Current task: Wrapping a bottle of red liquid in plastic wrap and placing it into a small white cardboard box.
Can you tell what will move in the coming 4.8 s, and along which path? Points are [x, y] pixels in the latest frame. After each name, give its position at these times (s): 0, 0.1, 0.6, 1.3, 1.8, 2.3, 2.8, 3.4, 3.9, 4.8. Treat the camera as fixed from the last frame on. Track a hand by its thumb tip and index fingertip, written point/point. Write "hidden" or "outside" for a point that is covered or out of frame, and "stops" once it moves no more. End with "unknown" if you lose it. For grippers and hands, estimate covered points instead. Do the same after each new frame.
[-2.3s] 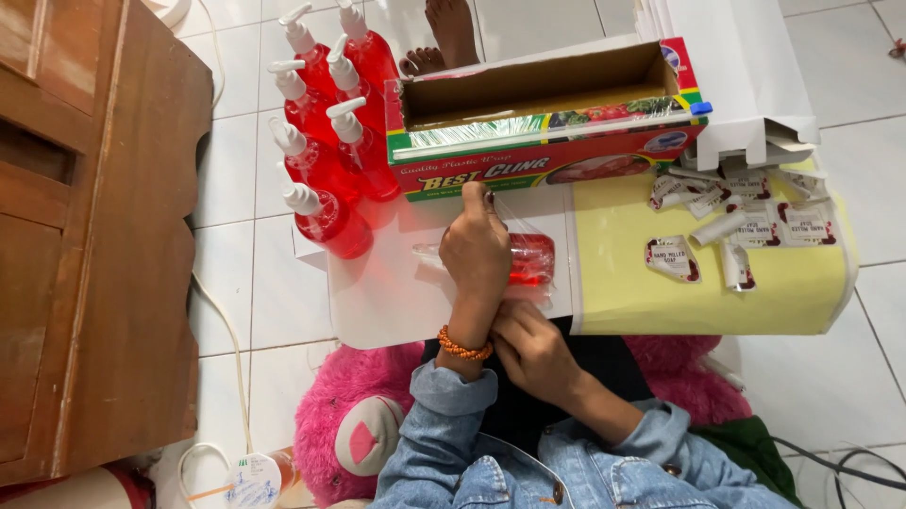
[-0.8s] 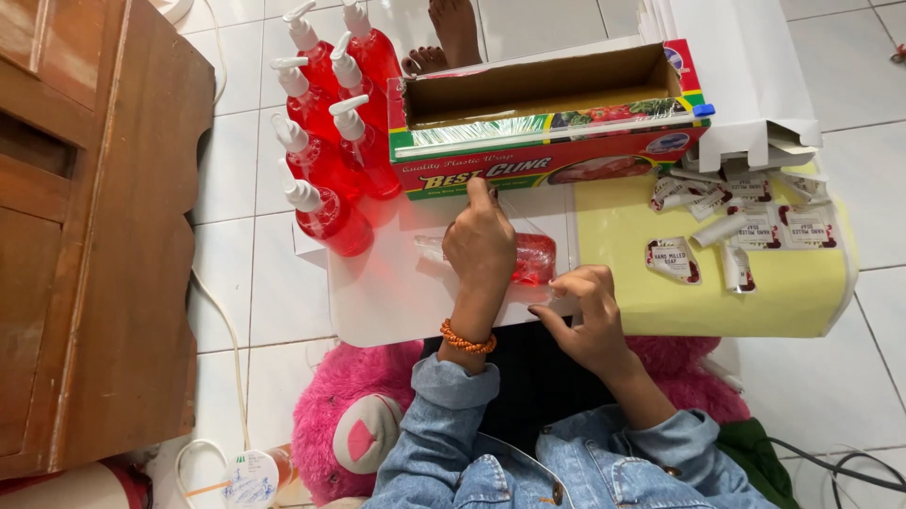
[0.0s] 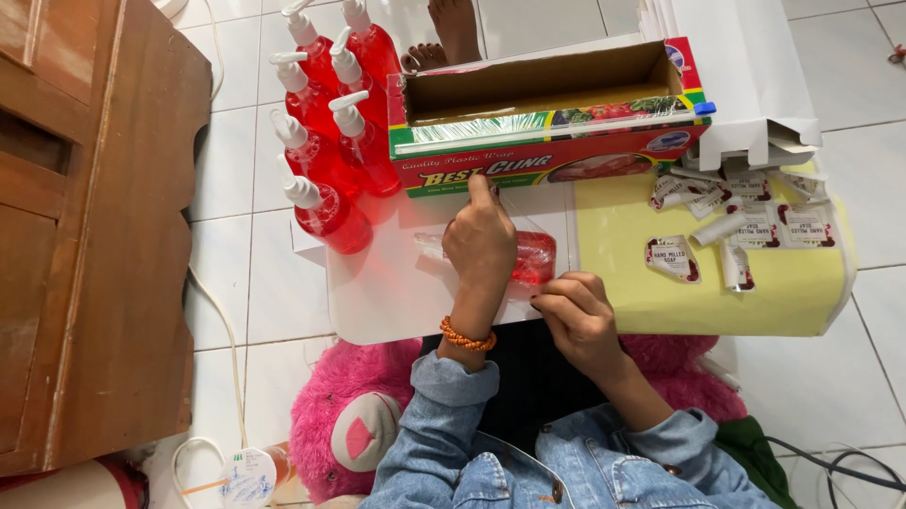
pump bottle of red liquid: [521, 257] [521, 257] [521, 257] [521, 257] [521, 257] [521, 257] [521, 257] [507, 265] [496, 267] [490, 267]
sheet of clear plastic wrap: [524, 284] [521, 284] [521, 284] [522, 281] [518, 276] [524, 281] [515, 264] [508, 263] [492, 269] [482, 267]
left hand: [490, 195]/[490, 189] [490, 196]/[488, 188] [491, 196]/[492, 192] [491, 194]/[492, 193] [492, 198]/[492, 191] [493, 194]/[492, 191] [487, 188]/[488, 186] [490, 227]/[503, 226] [496, 296]/[502, 294] [477, 321]/[490, 310]
right hand: [535, 297]/[533, 302] [531, 291]/[525, 297] [489, 338]/[488, 330] [523, 287]/[529, 285] [514, 279]/[517, 285] [499, 306]/[504, 300] [511, 292]/[538, 274] [506, 298]/[523, 236] [514, 297]/[525, 237] [502, 295]/[525, 240]

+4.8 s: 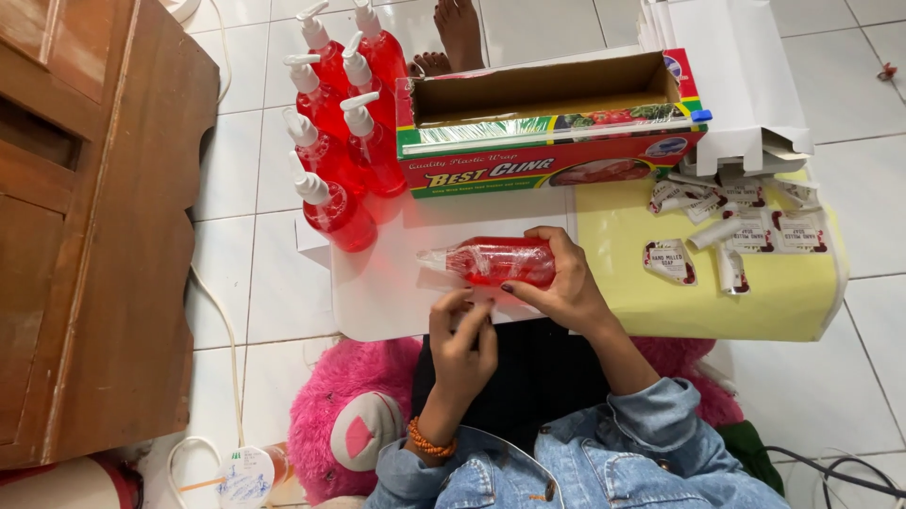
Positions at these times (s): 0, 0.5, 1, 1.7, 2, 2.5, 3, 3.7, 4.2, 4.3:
sheet of clear plastic wrap: [487, 263] [485, 264] [471, 267] [465, 269] stops
left hand: [482, 314]/[495, 302] [486, 271]/[485, 272] [449, 293]/[455, 291] [446, 280]/[432, 283] [424, 283]/[413, 279] [465, 279]/[459, 282] [467, 287]/[466, 287] [465, 276]/[463, 280] [468, 285]/[470, 292] [459, 289]/[465, 295]

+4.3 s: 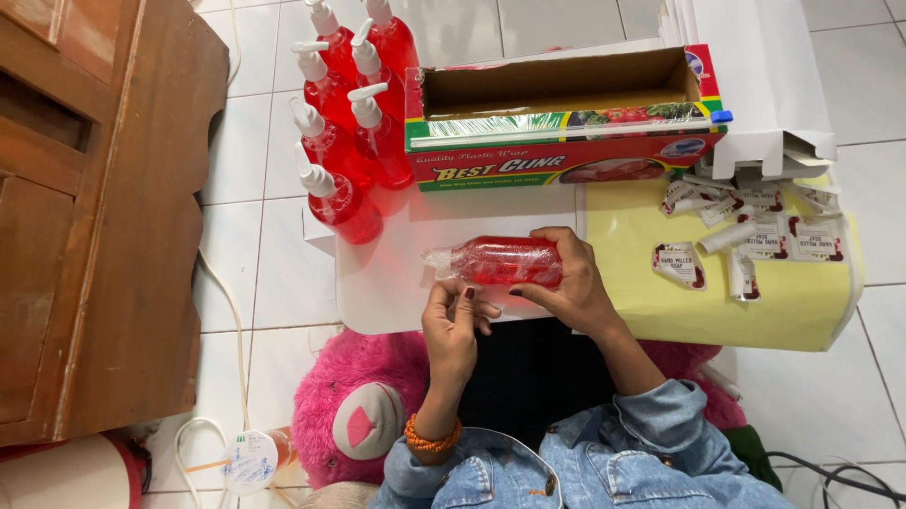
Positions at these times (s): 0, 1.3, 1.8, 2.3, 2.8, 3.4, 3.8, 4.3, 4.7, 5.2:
pump bottle of red liquid: [503, 260] [504, 258] [503, 258] [503, 258] [506, 258] [502, 256] [507, 254] [508, 242] [516, 244] [518, 247]
sheet of clear plastic wrap: [471, 269] [474, 265] [478, 270] [479, 270] [482, 270] [480, 269] [480, 263] [485, 258] [493, 264] [497, 267]
left hand: [465, 286]/[471, 292] [480, 276]/[482, 285] [488, 293]/[495, 287] [498, 288]/[501, 290] [504, 294]/[508, 300] [545, 343]/[515, 285] [440, 300]/[431, 278] [478, 281]/[468, 258] [492, 295]/[475, 269] [494, 293]/[476, 273]
right hand: [510, 293]/[534, 239] [511, 291]/[537, 237] [511, 293]/[535, 237] [512, 294]/[536, 237] [507, 283]/[540, 235] [515, 289]/[542, 232] [515, 288]/[535, 230] [538, 255]/[551, 196] [492, 276]/[494, 275] [505, 275]/[503, 274]

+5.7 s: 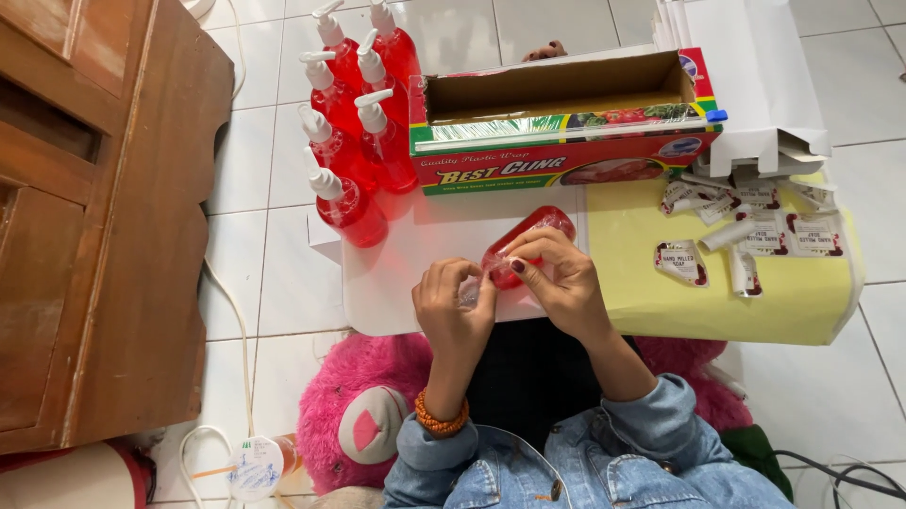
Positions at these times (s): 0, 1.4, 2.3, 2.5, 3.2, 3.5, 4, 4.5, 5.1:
pump bottle of red liquid: [522, 247] [521, 248] [504, 254] [503, 253] [506, 247] stops
sheet of clear plastic wrap: [500, 266] [506, 272] [493, 262] [487, 266] [491, 257] [491, 256] [489, 251] [494, 245] [493, 253]
left hand: [489, 276]/[482, 276] [498, 295]/[494, 305] [497, 275]/[502, 281] [494, 288]/[501, 292] [502, 272]/[504, 274] [507, 283]/[503, 282] [491, 276]/[497, 267] [507, 263]/[507, 265] [506, 272]/[508, 271]
right hand: [513, 262]/[506, 266] [531, 298]/[523, 280] [512, 280]/[510, 226] [514, 278]/[512, 224] [512, 274]/[510, 219] [511, 273]/[509, 218] [514, 274]/[511, 213] stops

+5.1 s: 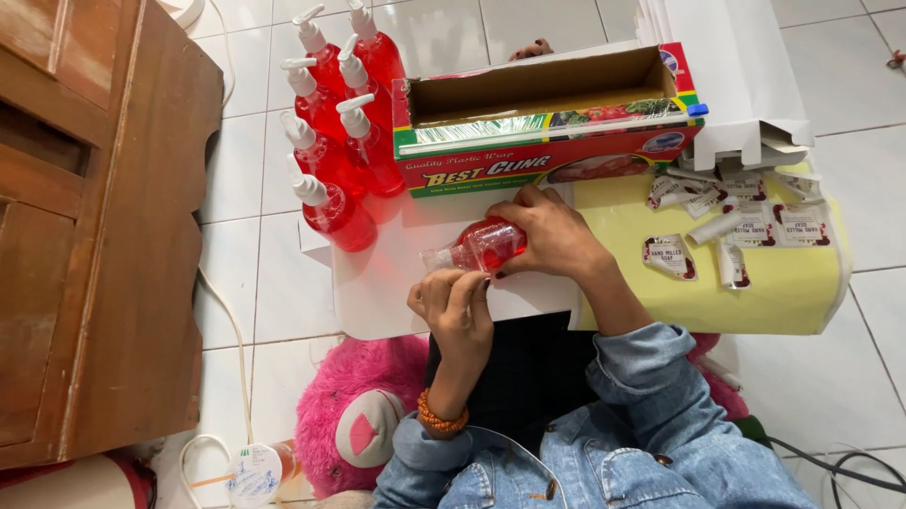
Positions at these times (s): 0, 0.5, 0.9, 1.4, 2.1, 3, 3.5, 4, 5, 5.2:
pump bottle of red liquid: [487, 246] [484, 244] [487, 243] [486, 243] [493, 239] [488, 244] [483, 247] [485, 247] [520, 231] [521, 231]
sheet of clear plastic wrap: [477, 253] [476, 254] [474, 252] [475, 250] [485, 242] [475, 251] [473, 252] [470, 256] [517, 225] [516, 227]
left hand: [489, 271]/[490, 271] [509, 285]/[511, 274] [513, 307]/[505, 277] [509, 276]/[498, 260] [484, 244]/[484, 242] [491, 282]/[498, 266] [486, 308]/[490, 297] [466, 279]/[464, 280] [528, 236]/[513, 234] [524, 227]/[512, 234]
right hand: [505, 276]/[494, 216] [509, 267]/[494, 214] [516, 278]/[494, 213] [511, 272]/[498, 212] [512, 270]/[500, 212] [508, 274]/[497, 215] [498, 273]/[497, 217] [502, 275]/[498, 218] [490, 260]/[526, 210] [490, 261]/[524, 211]

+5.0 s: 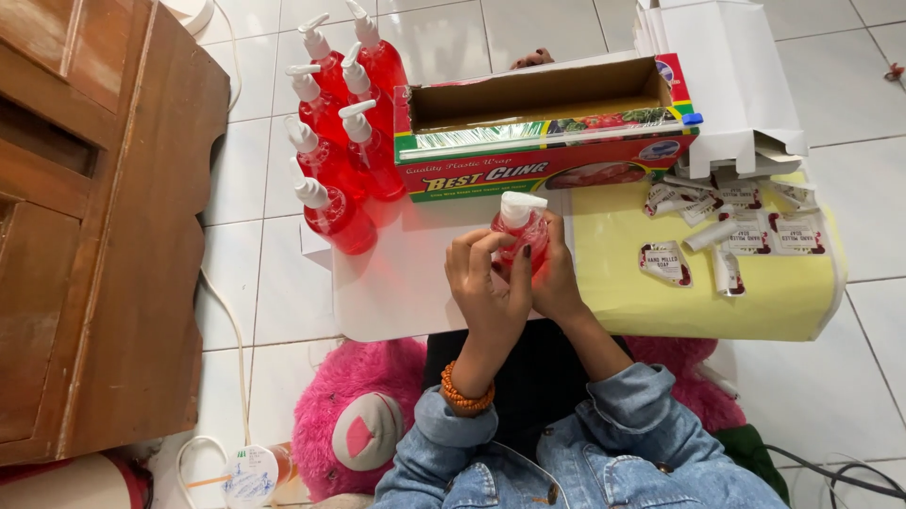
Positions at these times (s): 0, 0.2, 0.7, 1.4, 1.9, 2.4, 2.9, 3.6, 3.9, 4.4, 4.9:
pump bottle of red liquid: [521, 236] [521, 236] [515, 235] [516, 233] [516, 232] [514, 233] [516, 238] [510, 244] [514, 242] [507, 255] [514, 244]
sheet of clear plastic wrap: [518, 230] [517, 232] [514, 238] [514, 238] [514, 236] [512, 238] [513, 241] [504, 247] [507, 244] [504, 257] [510, 251]
left hand: [529, 241]/[514, 239] [524, 233]/[513, 240] [531, 250]/[523, 260] [523, 251]/[524, 246] [525, 248]/[527, 254] [541, 246]/[521, 249] [517, 251]/[515, 264] [478, 234]/[475, 241] [486, 224]/[483, 229] [492, 204]/[490, 194] [513, 268]/[502, 269]
right hand: [491, 265]/[527, 215] [490, 266]/[525, 217] [490, 269]/[523, 219] [487, 266]/[522, 216] [494, 263]/[523, 217] [500, 267]/[524, 218] [494, 259]/[523, 217] [483, 268]/[521, 218] [485, 269]/[518, 219] [483, 281]/[508, 225] [485, 268]/[515, 233]

